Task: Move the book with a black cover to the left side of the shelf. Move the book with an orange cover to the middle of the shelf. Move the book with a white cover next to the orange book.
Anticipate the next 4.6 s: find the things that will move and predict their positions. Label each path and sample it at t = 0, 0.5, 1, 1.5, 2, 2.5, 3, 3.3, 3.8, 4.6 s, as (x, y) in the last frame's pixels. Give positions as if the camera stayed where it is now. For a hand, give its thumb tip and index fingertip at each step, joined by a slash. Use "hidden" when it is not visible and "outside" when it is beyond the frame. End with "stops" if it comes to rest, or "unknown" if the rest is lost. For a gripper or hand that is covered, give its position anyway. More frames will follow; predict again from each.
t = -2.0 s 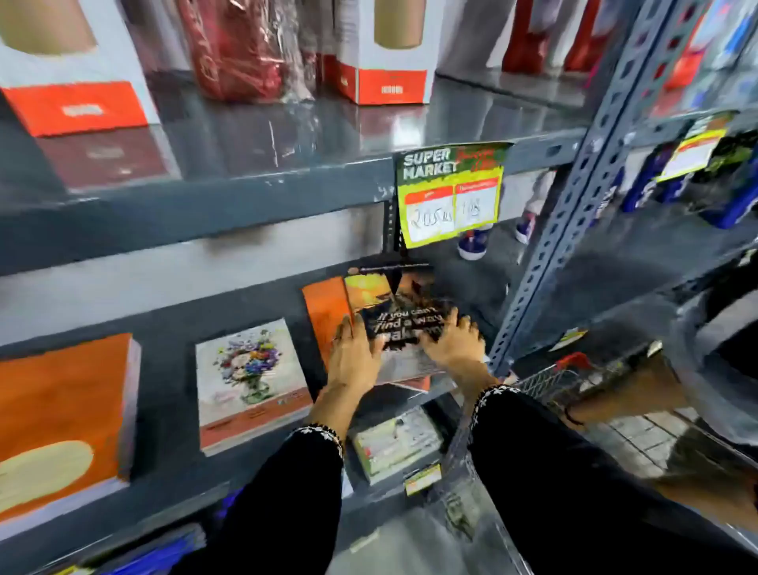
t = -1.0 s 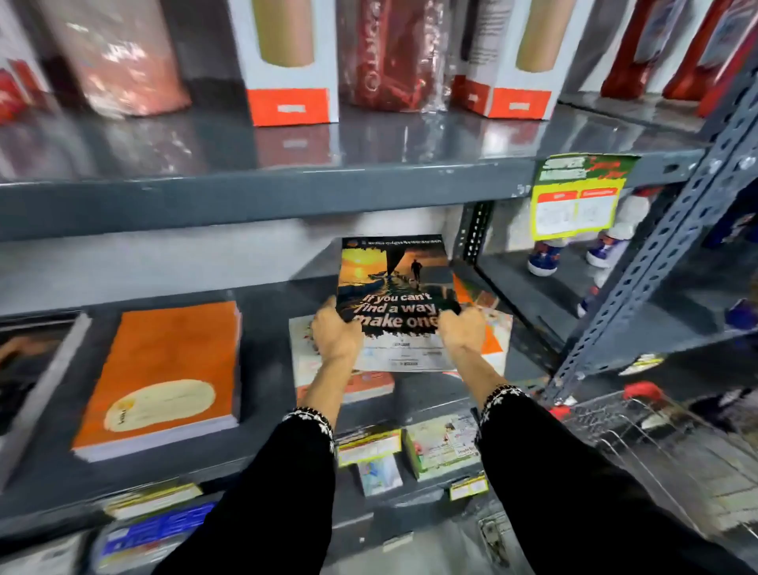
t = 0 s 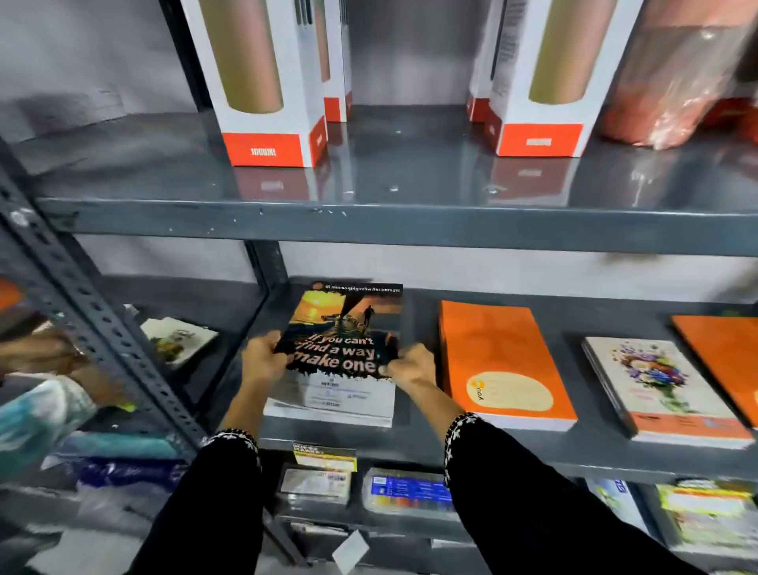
black book with sunset and quote cover: (341, 344) (340, 350) (307, 334) stops
orange notebook with oval label: (728, 358) (728, 358) (728, 358) (707, 367) (716, 373) (623, 335) (488, 346) (490, 351) (484, 355) (484, 355)
left hand: (286, 361)/(286, 352) (289, 364)/(281, 343) (530, 343)/(519, 319) outside/(731, 364) outside/(734, 369) (627, 351)/(625, 331) (469, 373)/(468, 356) (466, 374)/(460, 361) (644, 383)/(629, 357) outside
right hand: (384, 371)/(391, 373) (386, 362)/(394, 367) (614, 344)/(603, 337) outside outside (722, 381)/(721, 377) (551, 384)/(549, 379) (547, 385)/(565, 373) (748, 396)/(746, 391) outside

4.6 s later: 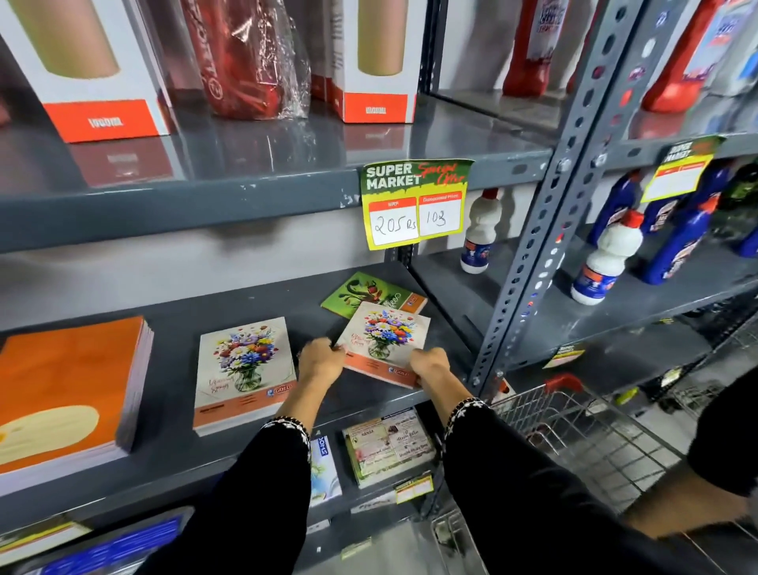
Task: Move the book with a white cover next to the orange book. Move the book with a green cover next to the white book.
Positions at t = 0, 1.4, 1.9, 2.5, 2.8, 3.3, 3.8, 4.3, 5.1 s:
white notebook with flower bouquet cover: (383, 341) (239, 366) (239, 366) (239, 366) hidden hidden hidden hidden hidden
green Coffee notebook: (373, 295) (371, 304) (374, 309) (306, 315) (252, 341) (250, 351) (247, 353) stops
left hand: (340, 345)/(333, 353) (349, 333)/(350, 333) (362, 328)/(356, 329) (257, 331)/(261, 338) (198, 377)/(207, 370) (203, 387)/(201, 382) (192, 402)/(196, 388) (195, 405)/(192, 392) (194, 423)/(194, 401)
right hand: (405, 356)/(412, 361) (402, 307)/(400, 303) (406, 315)/(414, 314) (329, 346)/(342, 342) (281, 378)/(291, 369) (282, 384)/(285, 381) (287, 401)/(284, 377) (291, 407)/(286, 379) (299, 391)/(289, 375)

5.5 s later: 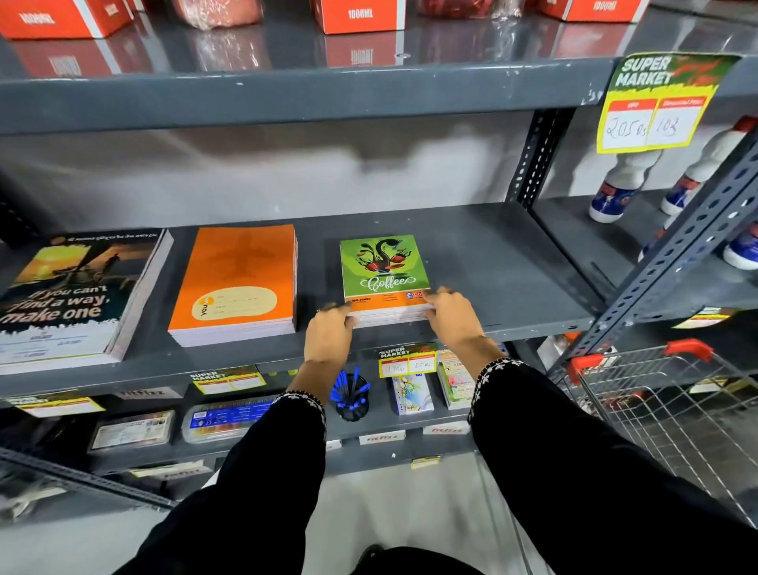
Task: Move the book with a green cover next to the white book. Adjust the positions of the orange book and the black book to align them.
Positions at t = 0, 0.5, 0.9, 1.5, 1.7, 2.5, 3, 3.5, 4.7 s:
left hand: (352, 316)/(348, 300) (353, 313)/(348, 303) (353, 317)/(349, 303) (351, 313)/(348, 305) (349, 312)/(347, 306) (300, 312)/(297, 289) (166, 335)/(177, 316) (170, 327)/(180, 315) (160, 330)/(162, 315)
right hand: (426, 309)/(424, 294) (431, 306)/(427, 292) (424, 312)/(425, 292) (423, 309)/(424, 293) (424, 309)/(426, 296) (365, 307)/(364, 271) (283, 331)/(284, 305) (305, 321)/(299, 315) (279, 326)/(281, 291)

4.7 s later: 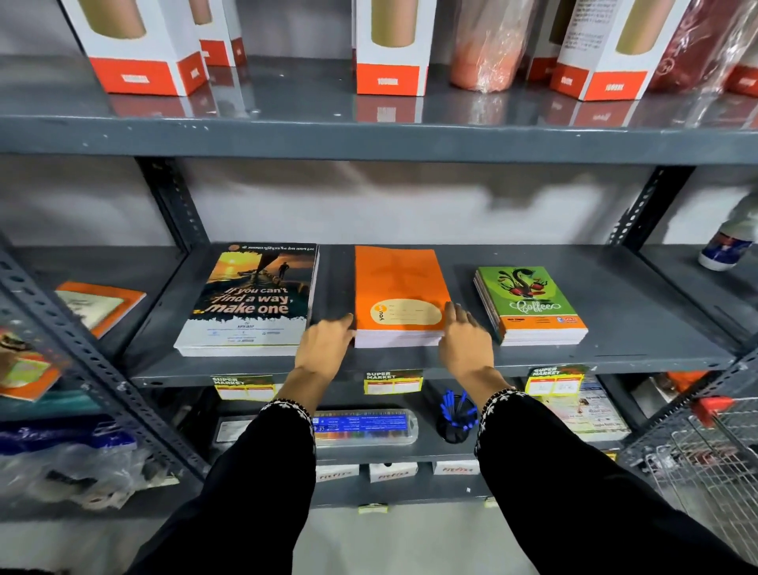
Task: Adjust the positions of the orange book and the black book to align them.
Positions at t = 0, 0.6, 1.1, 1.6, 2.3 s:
left hand: (351, 328)/(348, 316) (174, 351)/(180, 328) (166, 346)/(186, 333) (176, 341)/(185, 332) (168, 344)/(177, 354)
right hand: (452, 336)/(451, 304) (295, 353)/(299, 323) (300, 342)/(296, 325) (294, 342)/(298, 326) (298, 341)/(300, 332)

